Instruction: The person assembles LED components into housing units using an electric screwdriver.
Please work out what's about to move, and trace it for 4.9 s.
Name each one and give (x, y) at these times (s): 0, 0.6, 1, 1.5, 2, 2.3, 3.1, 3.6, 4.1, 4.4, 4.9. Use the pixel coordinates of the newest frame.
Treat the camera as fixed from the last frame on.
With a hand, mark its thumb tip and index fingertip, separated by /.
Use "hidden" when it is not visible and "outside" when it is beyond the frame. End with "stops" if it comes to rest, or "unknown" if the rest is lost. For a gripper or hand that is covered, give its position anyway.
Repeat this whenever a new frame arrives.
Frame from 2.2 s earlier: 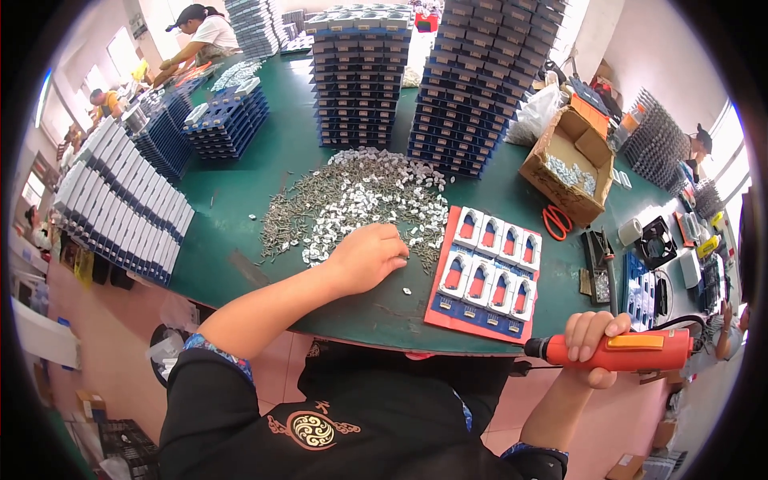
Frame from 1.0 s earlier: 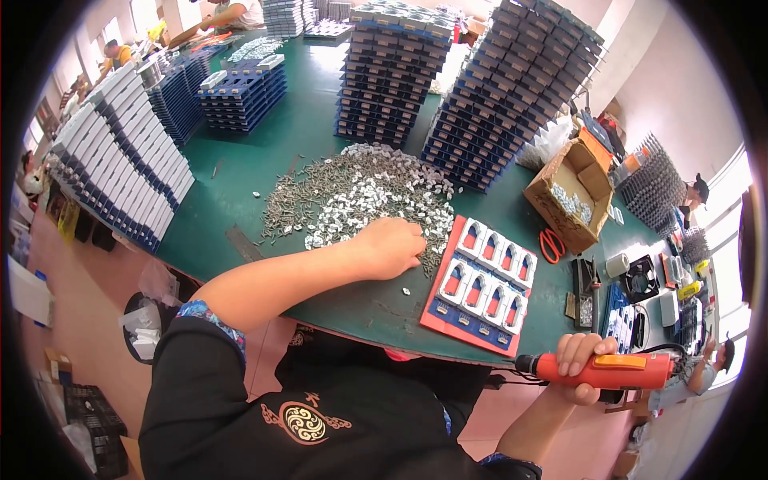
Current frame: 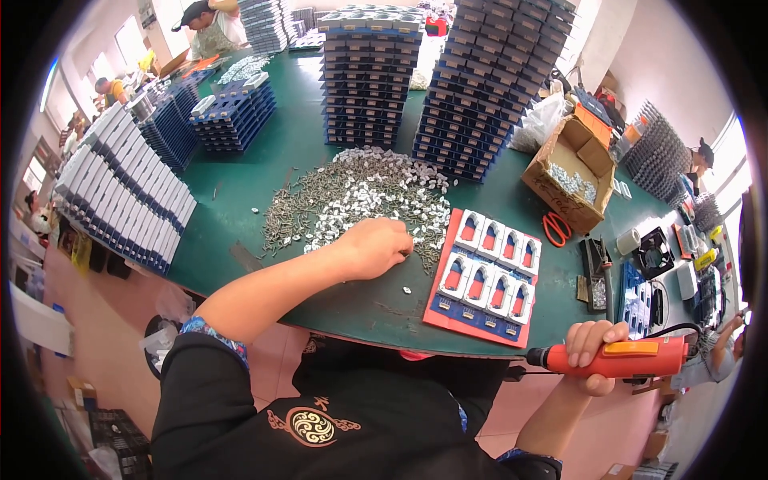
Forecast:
red electric screwdriver: (610, 358) (609, 364) (607, 366) (612, 366) (627, 380) (634, 383) (628, 310) (619, 281) (613, 278) (607, 288) (638, 328)
left hand: (400, 258)/(403, 253) (407, 273)/(407, 269) (402, 291)/(402, 287) (401, 295)/(402, 288) (514, 302)/(518, 300) (514, 305)/(522, 306) (522, 309)/(522, 306) (519, 311)/(522, 307) (519, 310)/(524, 305) (523, 311)/(530, 307) (440, 231)/(444, 225)
right hand: (586, 388)/(610, 335) (585, 394)/(612, 340) (582, 399)/(610, 345) (582, 398)/(609, 344) (598, 410)/(631, 361) (606, 412)/(638, 364) (588, 333)/(614, 282) (572, 306)/(597, 263) (568, 312)/(590, 261) (574, 326)/(588, 273) (637, 353)/(655, 279)

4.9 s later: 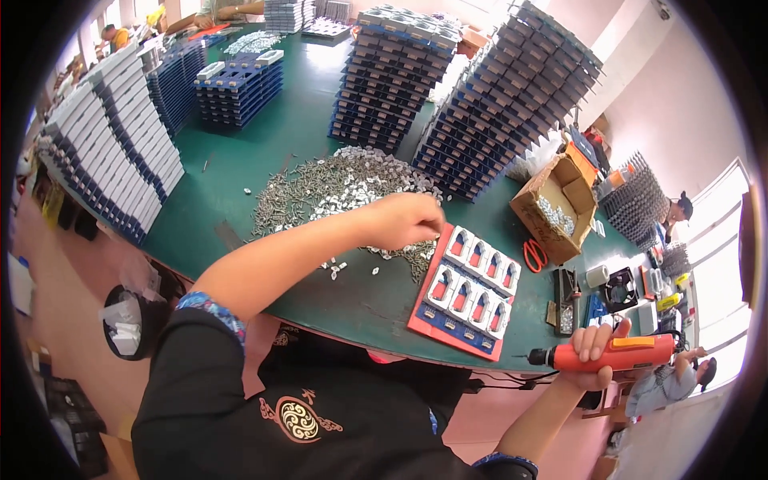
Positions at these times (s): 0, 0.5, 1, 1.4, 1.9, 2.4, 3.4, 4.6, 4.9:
red electric screwdriver: (606, 354) (586, 370) (583, 376) (583, 380) (585, 384) (586, 386) (584, 389) (590, 392) (589, 384)
left hand: (433, 243)/(437, 238) (407, 253)/(404, 247) (397, 296)/(401, 290) (410, 281)/(414, 282) (404, 277)/(408, 273) (398, 276)/(400, 272) (388, 293)/(388, 291) (477, 310)/(483, 312) (480, 315)/(488, 316)
right hand: (604, 374)/(625, 314) (581, 389)/(603, 340) (575, 399)/(596, 348) (575, 404)/(597, 354) (573, 408)/(596, 358) (572, 412)/(593, 362) (568, 414)/(591, 365) (577, 415)/(597, 371) (576, 409)/(597, 363)

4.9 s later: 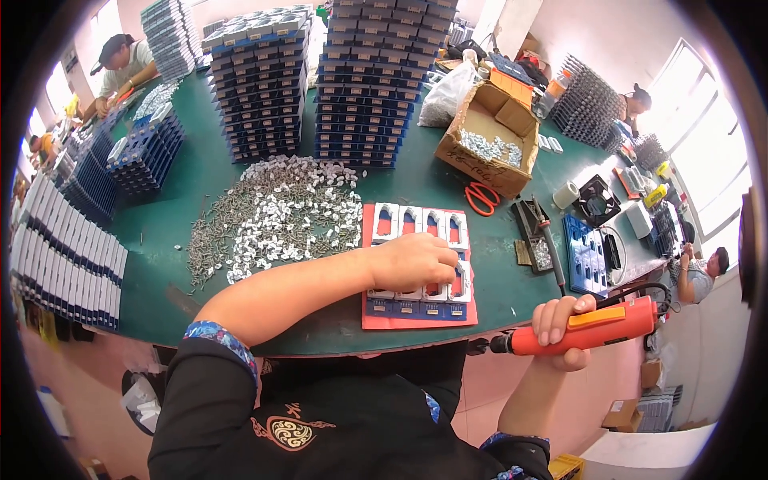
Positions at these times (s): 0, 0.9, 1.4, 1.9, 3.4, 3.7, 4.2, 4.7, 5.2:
red electric screwdriver: (578, 329) (572, 286) (542, 254) (539, 240) (567, 319) stops
small white plastic piece: hidden hidden hidden hidden hidden (343, 268) (338, 289) stops
left hand: (436, 282)/(446, 280) (442, 276)/(442, 277) (443, 280)/(443, 276) (443, 283)/(444, 278) (338, 245)/(337, 241) (336, 267)/(333, 263) (334, 271)/(336, 269) (326, 264)/(327, 259) (336, 270)/(337, 264)
right hand: (571, 362)/(581, 301) (560, 322)/(568, 249) (507, 286)/(519, 230) (488, 275)/(507, 224) (566, 341)/(572, 289) stops

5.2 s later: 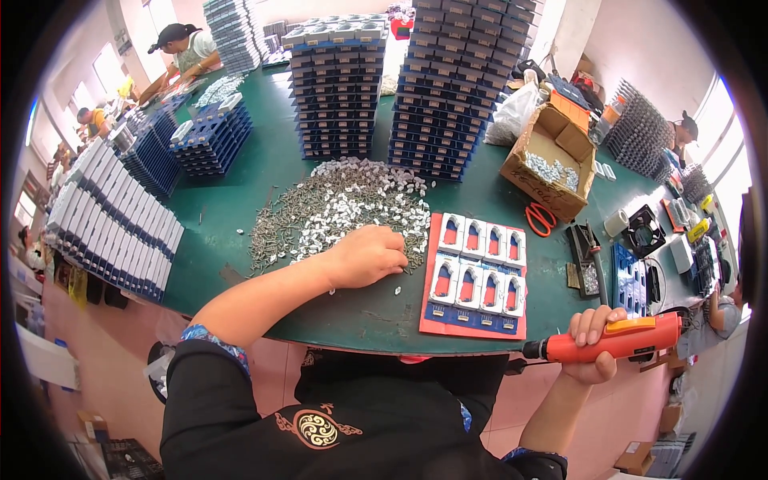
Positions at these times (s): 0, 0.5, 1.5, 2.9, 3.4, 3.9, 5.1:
red electric screwdriver: (607, 341) (606, 340) (609, 346) (616, 325) (573, 266) (563, 245) (596, 325)
left hand: (398, 273)/(400, 268) (404, 272)/(403, 268) (391, 294)/(392, 287) (475, 290)/(478, 288) (476, 292)/(476, 288) (476, 295)/(480, 288) (389, 256)/(394, 252)
right hand: (605, 359)/(614, 314) (607, 356)/(613, 313) (612, 363)/(619, 318) (610, 348)/(623, 291) (532, 297)/(546, 241) (514, 284)/(531, 233) (581, 357)/(599, 291)

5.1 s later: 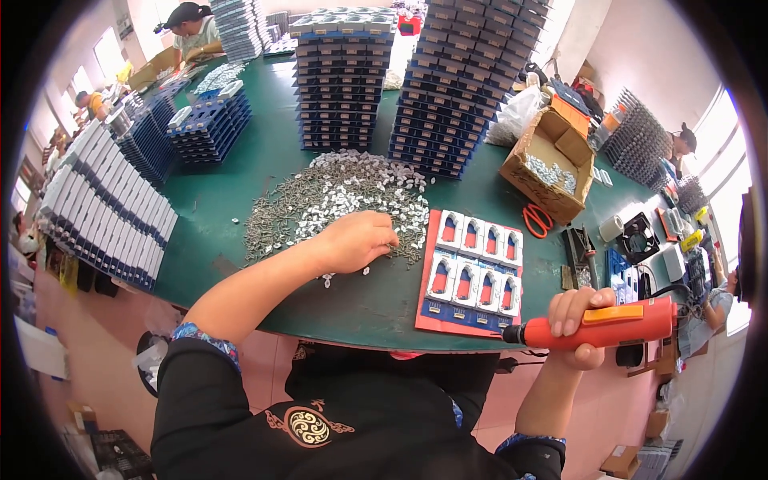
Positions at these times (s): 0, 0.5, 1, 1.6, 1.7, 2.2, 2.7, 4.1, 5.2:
red electric screwdriver: (593, 326) (587, 339) (590, 344) (588, 347) (588, 347) (587, 349) (590, 350) (569, 277) (532, 233)
left hand: (387, 251)/(392, 247) (376, 258)/(374, 253) (390, 283)/(388, 276) (389, 269)/(388, 265) (389, 274)/(388, 271) (383, 289)/(382, 287) (385, 288)/(387, 283) (450, 285)/(451, 281) (449, 285)/(457, 279)
right hand: (577, 357)/(597, 293) (570, 370)/(589, 311) (569, 375)/(588, 316) (569, 378)/(588, 321) (569, 378)/(588, 321) (568, 380)/(587, 322) (568, 382)/(589, 324) (543, 311)/(558, 245) (484, 274)/(498, 226)

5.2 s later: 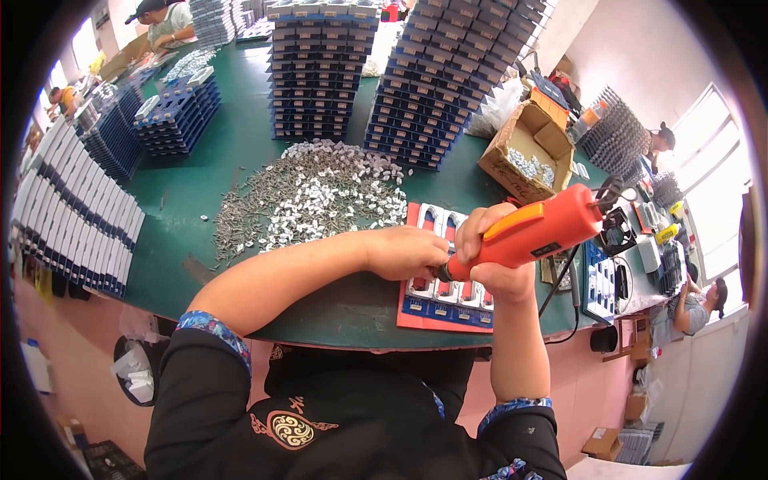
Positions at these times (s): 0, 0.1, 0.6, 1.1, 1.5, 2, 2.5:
red electric screwdriver: (523, 234) (524, 234) (575, 294) (570, 324) (570, 330) (570, 332) hidden
left hand: (428, 280)/(436, 273) (428, 280)/(436, 273) (364, 232)/(369, 227) (343, 247)/(344, 242) unknown
right hand: (472, 274)/(488, 226) (471, 274)/(486, 226) (567, 325)/(576, 253) (556, 355)/(570, 294) (556, 358)/(569, 301) (556, 360)/(570, 304) unknown

